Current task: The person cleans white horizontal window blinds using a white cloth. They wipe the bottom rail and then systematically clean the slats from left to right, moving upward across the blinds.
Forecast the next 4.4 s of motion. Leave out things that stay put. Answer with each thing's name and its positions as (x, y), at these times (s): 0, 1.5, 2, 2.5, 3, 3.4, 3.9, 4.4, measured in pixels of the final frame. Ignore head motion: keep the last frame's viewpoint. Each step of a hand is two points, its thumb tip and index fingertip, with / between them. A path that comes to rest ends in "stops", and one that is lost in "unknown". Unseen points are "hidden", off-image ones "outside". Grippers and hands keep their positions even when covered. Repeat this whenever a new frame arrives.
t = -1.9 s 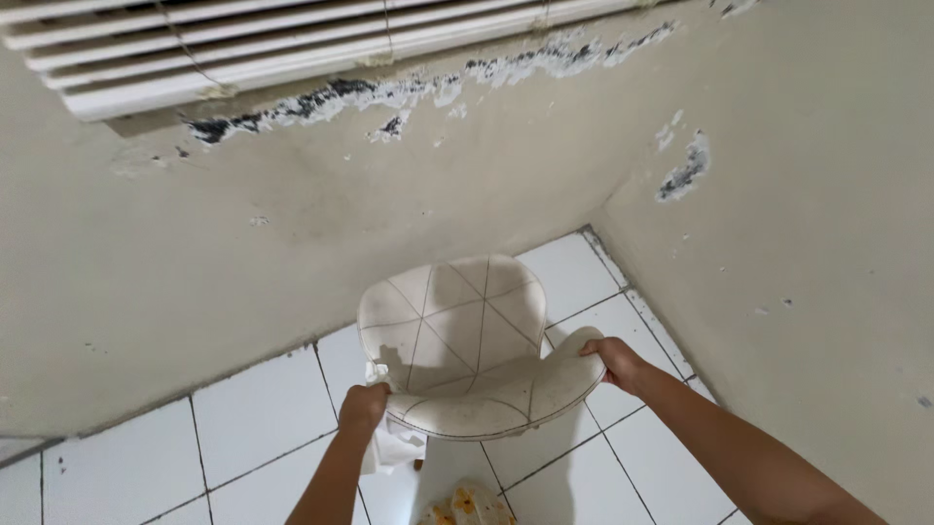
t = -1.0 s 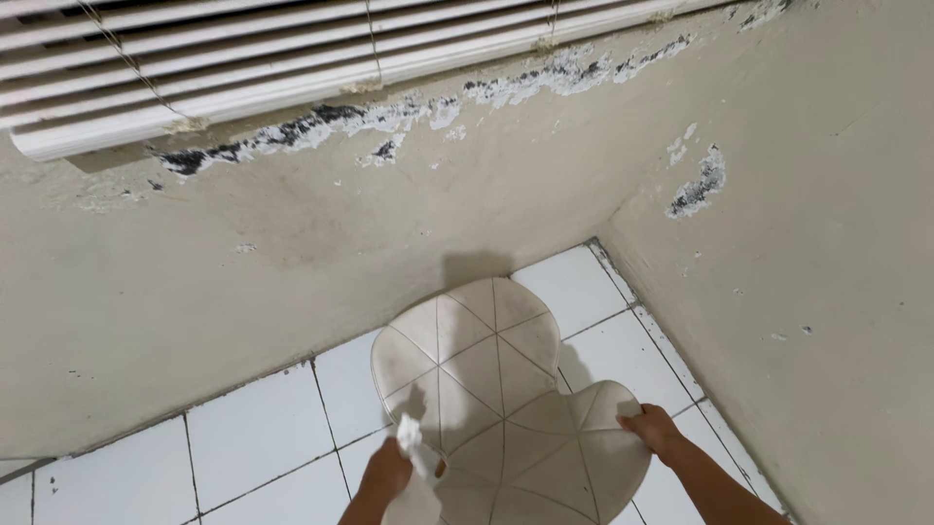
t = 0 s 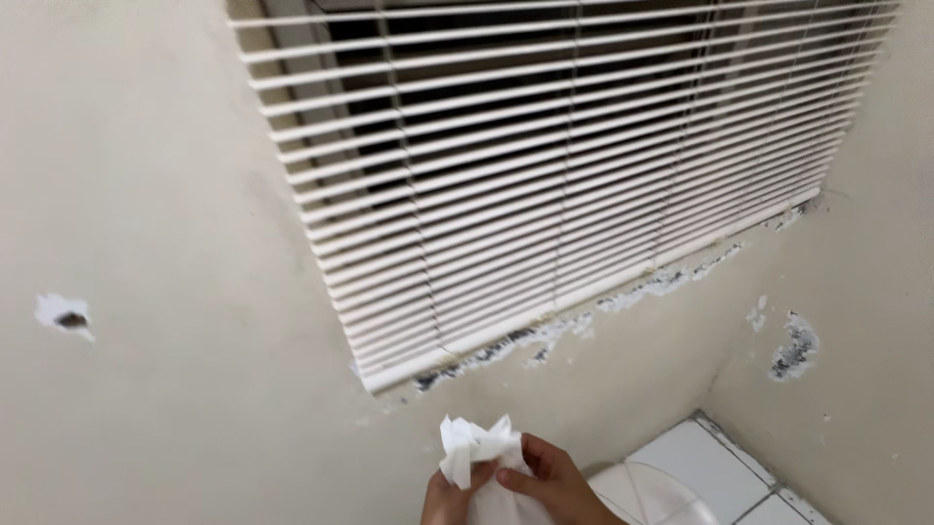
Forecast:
white cloth: (485, 464) (478, 360) (537, 327) (483, 353) (552, 326) (477, 369) (412, 404) (443, 380)
white horizontal window blinds: (547, 160) (523, 169) (522, 179) (502, 183) (518, 189) (543, 177) (529, 167) (528, 178)
left hand: (490, 463)/(486, 442) (394, 428)/(382, 418) (394, 435)/(384, 426) (393, 435)/(383, 425) (390, 435)/(382, 420) (413, 429)/(411, 411) (394, 429)/(396, 413) (384, 428)/(383, 408)
right hand: (503, 472)/(495, 444) (476, 384)/(476, 364) (532, 356)/(521, 340) (491, 385)/(475, 369) (556, 347)/(547, 330) (478, 403)/(465, 386) (416, 437)/(402, 417) (441, 404)/(428, 384)

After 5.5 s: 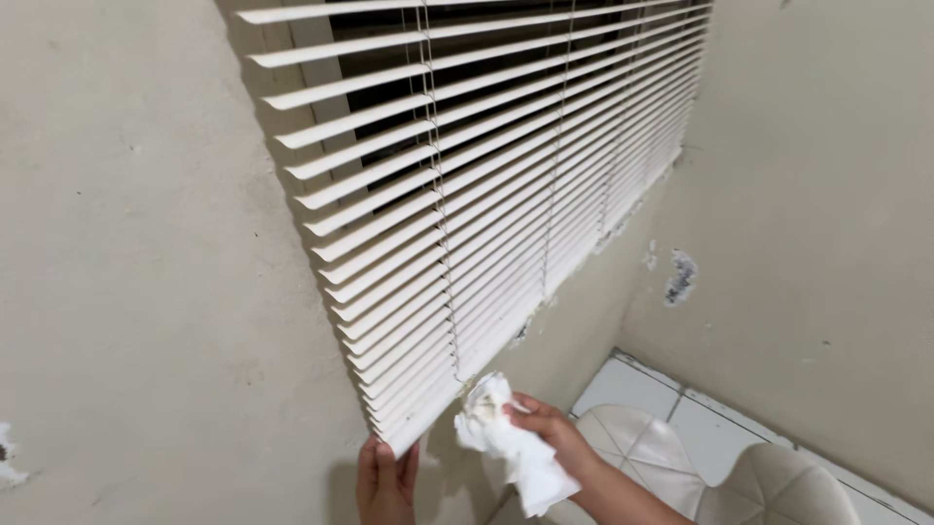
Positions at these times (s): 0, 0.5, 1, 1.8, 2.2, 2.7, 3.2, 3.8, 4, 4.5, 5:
white cloth: (508, 442) (545, 409) (516, 327) (519, 331) (578, 275) (574, 273) (606, 250) (608, 238) (605, 243) (589, 274) (646, 294)
white horizontal window blinds: (489, 175) (505, 174) (504, 161) (444, 173) (465, 153) (493, 149) (499, 152) (497, 149) (495, 150) (494, 134) (509, 105)
left hand: (380, 447)/(386, 429) (426, 433)/(400, 413) (417, 436)/(400, 419) (367, 439)/(352, 427) (497, 375)/(499, 354) (531, 330)/(531, 309) (527, 329)/(528, 308) (518, 335)/(520, 313) (516, 336)/(519, 312) (512, 342)/(517, 320) (580, 312)/(584, 294)
right hand: (505, 417)/(491, 402) (538, 397)/(534, 375) (524, 357)/(502, 339) (541, 358)/(516, 343) (587, 302)/(569, 283) (574, 294)/(562, 281) (602, 276)/(591, 258) (610, 255)/(595, 250) (599, 263)/(585, 256) (599, 301)/(588, 289) (647, 276)/(634, 269)

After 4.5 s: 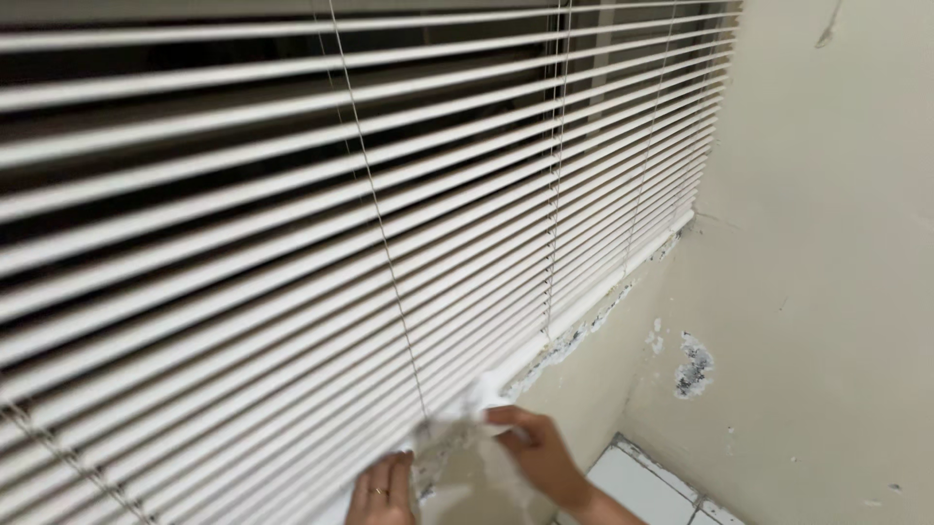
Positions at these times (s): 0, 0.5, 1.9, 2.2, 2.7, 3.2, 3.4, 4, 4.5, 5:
white cloth: (489, 400) (560, 427) (521, 359) (571, 305) (548, 340) (583, 337) (624, 308) (624, 247) (616, 270) (596, 381)
white horizontal window blinds: (372, 233) (382, 202) (412, 213) (415, 210) (422, 207) (453, 179) (453, 179) (475, 186) (467, 193) (413, 196)
left hand: (396, 485)/(402, 457) (485, 443)/(492, 418) (434, 462)/(436, 447) (435, 460)/(437, 444) (436, 447)/(440, 435) (533, 374)/(549, 341) (520, 373)/(532, 341) (521, 364)/(532, 334) (520, 368)/(534, 334) (538, 417)/(553, 385)
right hand: (499, 436)/(485, 421) (558, 406)/(553, 388) (529, 396)/(507, 383) (576, 331)/(551, 321) (548, 369)/(529, 357) (590, 353)/(588, 339) (626, 318)/(620, 300) (629, 267)/(612, 252) (618, 289)/(603, 278) (604, 360)/(594, 349)

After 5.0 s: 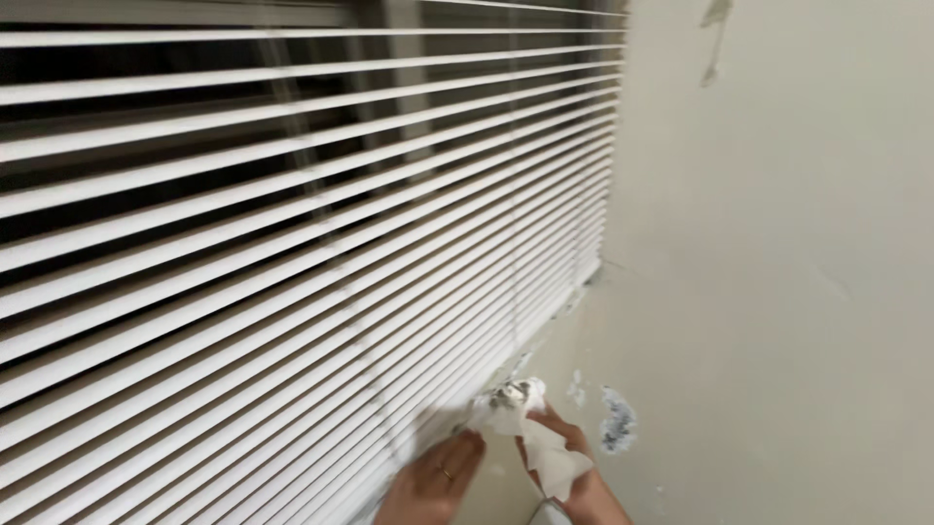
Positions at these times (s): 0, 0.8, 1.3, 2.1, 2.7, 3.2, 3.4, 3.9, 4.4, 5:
white cloth: (528, 426) outside outside outside outside outside outside outside outside hidden
white horizontal window blinds: (321, 233) (321, 233) (158, 338) outside outside hidden hidden hidden hidden hidden
left hand: (459, 476)/(474, 440) outside outside outside outside outside outside unknown
right hand: (536, 404)/(528, 390) outside outside outside outside outside outside outside outside unknown

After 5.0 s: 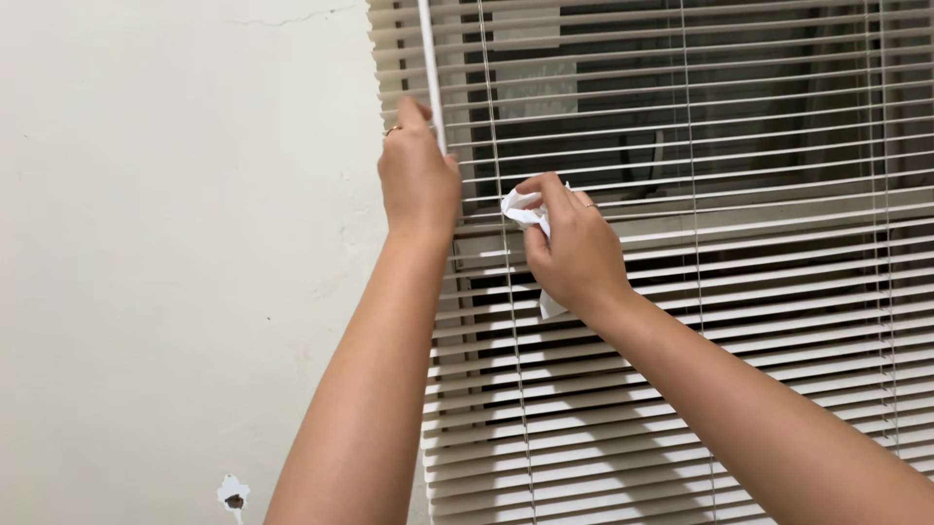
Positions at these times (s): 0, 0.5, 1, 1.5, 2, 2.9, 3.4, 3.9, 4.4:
white cloth: (531, 219) (566, 186) (586, 174) (609, 178) (630, 215) (626, 243) (630, 251) (628, 294) outside
white blind tilt wand: (430, 70) (377, 24) (367, 4) (372, 1) (384, 54) (376, 90) (373, 104) hidden hidden
left hand: (441, 157)/(424, 122) (381, 83)/(378, 93) (365, 48)/(383, 74) (374, 40)/(379, 63) (370, 76)/(408, 108) (355, 95)/(396, 124) (356, 92)/(388, 125) (369, 127)/(391, 140) outside
right hand: (534, 225)/(525, 193) (575, 180)/(572, 152) (598, 167)/(592, 138) (622, 170)/(614, 147) (642, 205)/(634, 186) (638, 239)/(628, 222) (640, 251)/(628, 234) (628, 308)/(624, 283) outside

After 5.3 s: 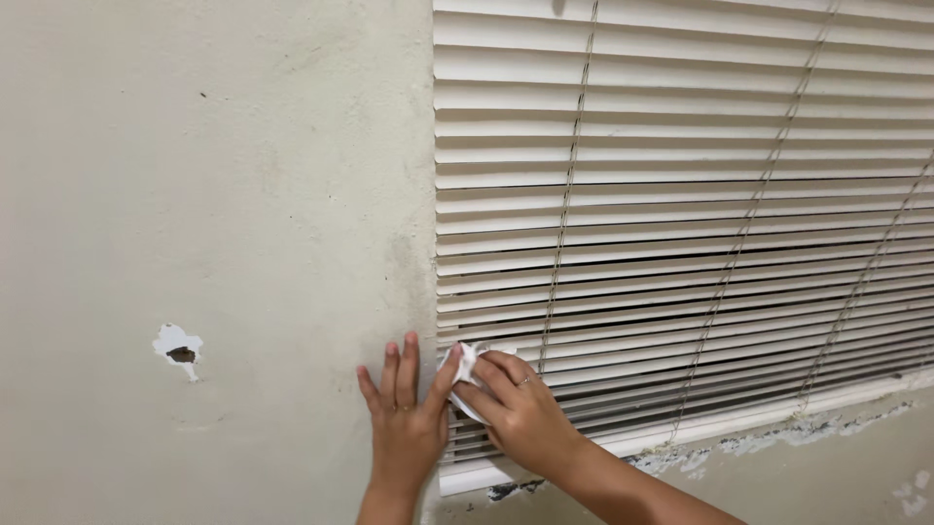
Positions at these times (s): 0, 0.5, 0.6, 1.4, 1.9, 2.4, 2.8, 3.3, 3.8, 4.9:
white cloth: (467, 373) (508, 370) (478, 382) (669, 353) (612, 372) (713, 339) (602, 357) (606, 390) (681, 369) (683, 399)
left hand: (437, 385)/(457, 349) (442, 383)/(445, 343) (443, 382)/(444, 342) (435, 379)/(429, 341) (522, 393)/(519, 353) (566, 375)/(563, 331) (558, 379)/(548, 333) (557, 374)/(550, 329) (553, 367)/(551, 327) (559, 367)/(560, 326)
right hand: (483, 408)/(458, 381) (533, 412)/(504, 376) (505, 422)/(478, 386) (685, 391)/(663, 358) (622, 403)/(613, 377) (717, 380)/(703, 345) (622, 404)/(607, 367) (618, 419)/(614, 405) (695, 393)/(668, 360) (680, 400)/(670, 372)

